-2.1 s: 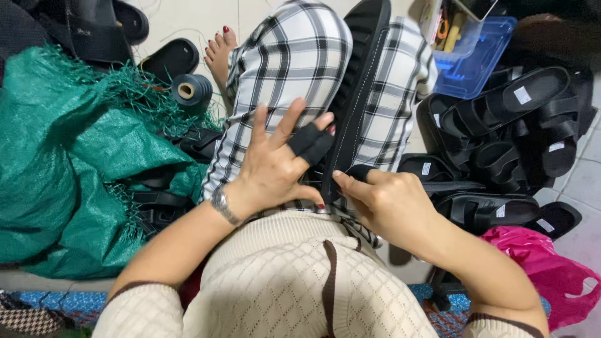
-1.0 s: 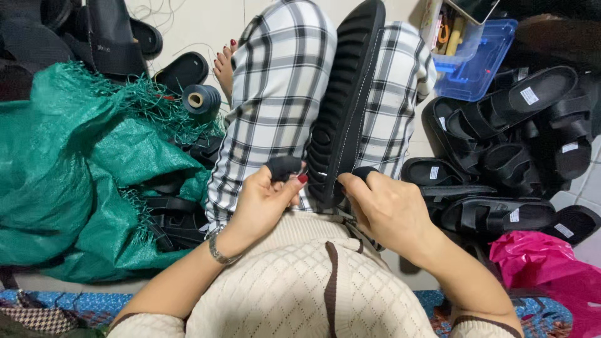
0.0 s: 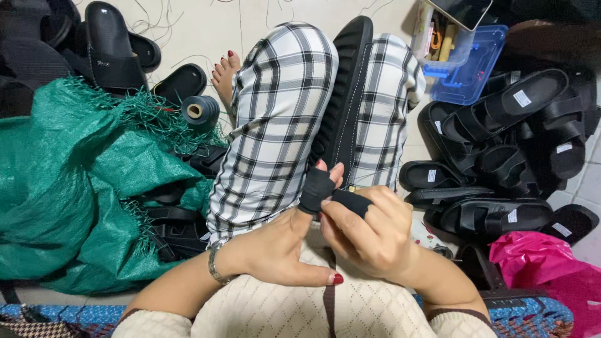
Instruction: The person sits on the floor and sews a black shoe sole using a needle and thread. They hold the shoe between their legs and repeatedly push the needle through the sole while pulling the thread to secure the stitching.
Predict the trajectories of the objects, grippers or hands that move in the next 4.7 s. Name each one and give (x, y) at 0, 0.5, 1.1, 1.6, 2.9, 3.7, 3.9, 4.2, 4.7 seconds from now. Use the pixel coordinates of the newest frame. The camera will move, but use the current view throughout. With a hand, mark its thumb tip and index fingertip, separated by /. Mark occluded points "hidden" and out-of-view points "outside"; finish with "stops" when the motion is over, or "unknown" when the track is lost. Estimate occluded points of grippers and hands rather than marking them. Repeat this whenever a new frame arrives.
black sandal with ribbed sole and white stitching: (344, 108) (344, 108) (344, 108) (344, 108) (336, 119) stops
wooden-handled sewing awl: (353, 190) (353, 190) (352, 193) (340, 191) (350, 192) (379, 206) (400, 199) (389, 170) (362, 188)
thin grey sewing thread: (330, 184) (349, 185) (337, 189) (316, 193) (328, 191) (336, 193) (343, 192) hidden hidden
left hand: (337, 280)/(323, 172) (336, 276)/(342, 286) (315, 224)/(291, 221) (307, 199)/(310, 187) (336, 215)/(305, 191) (295, 221)/(264, 219) (306, 219)/(310, 227) (306, 231)/(282, 237) (244, 148)/(215, 96)
right hand: (324, 212)/(326, 203) (349, 257)/(324, 235) (349, 210)/(357, 191) (353, 197)/(350, 192) (361, 210)/(352, 195) (359, 207)/(360, 203) (367, 216)/(369, 220) (360, 160)/(361, 168) (375, 208)/(353, 185)

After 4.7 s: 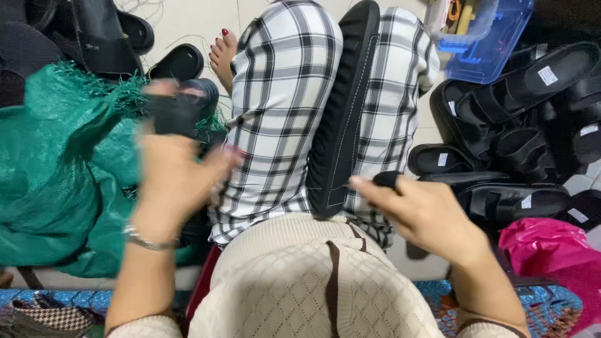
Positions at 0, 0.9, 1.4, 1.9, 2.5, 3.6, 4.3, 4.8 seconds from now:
wooden-handled sewing awl: (368, 187) (358, 185) (353, 188) (345, 186) (378, 199) (554, 187) (399, 177) (369, 171)
thin grey sewing thread: hidden hidden (324, 185) (318, 184) (323, 182) (462, 171) (335, 186) hidden
left hand: (240, 143)/(205, 88) (330, 219)/(328, 138) (307, 201)/(290, 198) (311, 200)/(316, 181) (325, 219)/(300, 150) (217, 154)/(200, 173) (317, 202)/(282, 201) (324, 225)/(289, 211)
right hand: (382, 205)/(358, 181) (369, 204)/(342, 178) (360, 199)/(358, 190) (352, 195)/(348, 184) (362, 209)/(359, 187) (551, 162)/(552, 149) (375, 183)/(372, 187) (336, 163)/(376, 124)

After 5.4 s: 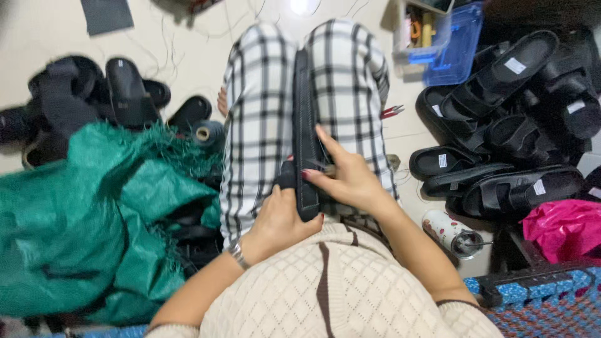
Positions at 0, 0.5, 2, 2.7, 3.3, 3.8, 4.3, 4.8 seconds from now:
black sandal with ribbed sole and white stitching: (305, 134) (300, 138) (323, 123) (317, 119) (309, 124) (309, 124) (312, 124) (315, 130)
wooden-handled sewing awl: (328, 170) (404, 169) (351, 177) (329, 175) (322, 178) (372, 187) (353, 186) (504, 133)
thin grey sewing thread: hidden hidden hidden hidden (306, 182) (305, 179) (321, 182) (407, 133)
left hand: (320, 219)/(291, 191) (223, 194)/(229, 175) (319, 216)/(306, 145) (315, 214)/(301, 145) (300, 191)/(298, 177) (300, 207)/(278, 174) (318, 205)/(300, 157) (192, 158)/(167, 138)
right hand: (305, 177)/(313, 129) (404, 172)/(402, 168) (358, 196)/(326, 175) (326, 190)/(314, 173) (330, 184)/(330, 180) (351, 205)/(343, 167) (336, 188)/(335, 184) (494, 114)/(498, 98)

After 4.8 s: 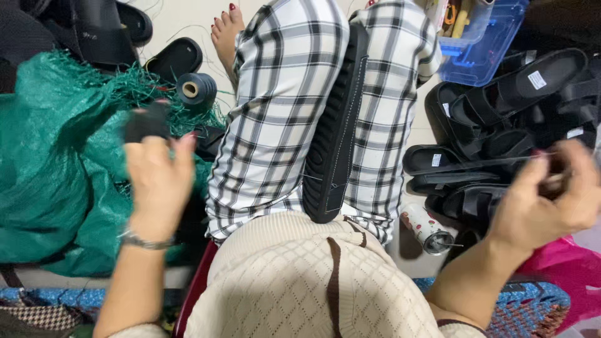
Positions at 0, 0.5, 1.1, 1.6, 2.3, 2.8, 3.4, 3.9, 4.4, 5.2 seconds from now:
wooden-handled sewing awl: (554, 182) (386, 204) (380, 173) (368, 181) (372, 187) (345, 181) (367, 187) (386, 193) (355, 201) (398, 176)
thin grey sewing thread: (460, 167) (334, 189) (323, 184) (315, 180) (317, 176) (317, 173) (324, 177) (330, 180) (335, 182) (341, 183)
left hand: (189, 136)/(160, 108) (304, 229)/(321, 224) (305, 227)/(279, 235) (303, 209)/(298, 118) (326, 214)/(333, 132) (317, 194)/(287, 179) (326, 211)/(310, 193) (321, 214)/(307, 158) (313, 184)/(314, 171) (314, 197)/(326, 161)
right hand: (548, 157)/(563, 144) (360, 208)/(360, 210) (351, 161)/(351, 172) (369, 195)/(345, 174) (377, 210)/(346, 174) (345, 196)/(344, 171) (356, 195)/(340, 178) (357, 193)/(366, 181) (363, 190)/(355, 182) (369, 185)/(365, 191)

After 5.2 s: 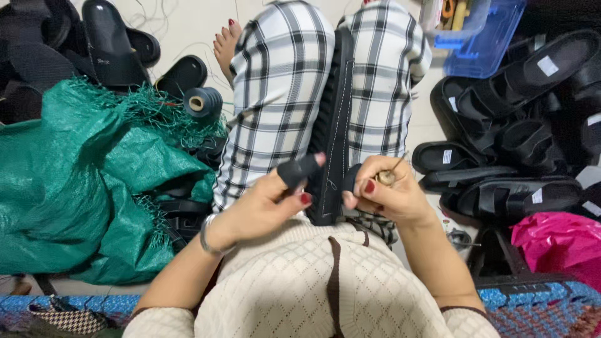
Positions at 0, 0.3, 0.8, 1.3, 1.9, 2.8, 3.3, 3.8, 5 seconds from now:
wooden-handled sewing awl: (387, 176) (371, 166) (365, 180) (368, 178) (341, 180) (389, 194) (356, 197) (578, 168) (333, 158)
thin grey sewing thread: (332, 185) (304, 205) (307, 179) (310, 178) (314, 174) (327, 180) (336, 175) (329, 174) hidden
left hand: (308, 200)/(318, 165) (295, 231)/(270, 243) (291, 198)/(266, 129) (319, 214)/(324, 127) (312, 191)/(286, 176) (312, 206)/(285, 152) (319, 201)/(307, 159) (201, 154)/(180, 127) (336, 221)/(304, 172)
right hand: (359, 185)/(357, 192) (339, 155)/(342, 162) (365, 192)/(342, 171) (372, 194)/(340, 169) (343, 187)/(339, 168) (359, 193)/(360, 167) (368, 186)/(361, 183) (580, 153)/(583, 127) (309, 150)/(359, 89)

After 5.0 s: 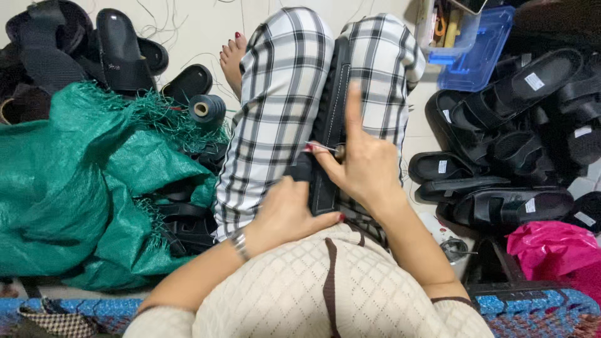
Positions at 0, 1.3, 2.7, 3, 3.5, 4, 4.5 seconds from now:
black sandal with ribbed sole and white stitching: (331, 125) (324, 138) (333, 130) (332, 125) (331, 120) (330, 128) (330, 128)
wooden-handled sewing awl: (336, 150) (357, 176) (359, 174) (361, 173) (340, 168) (341, 170) (382, 186)
left hand: (337, 214)/(306, 168) (55, 154)/(22, 137) (321, 209)/(323, 132) (322, 204)/(323, 130) (310, 184)/(303, 156) (316, 186)/(317, 175) (318, 200)/(299, 160)
right hand: (313, 144)/(361, 86) (363, 190)/(337, 169) (358, 192)/(338, 169) (371, 193)/(338, 168) (345, 179)/(337, 166) (351, 175)/(346, 170) (358, 192)/(357, 168)

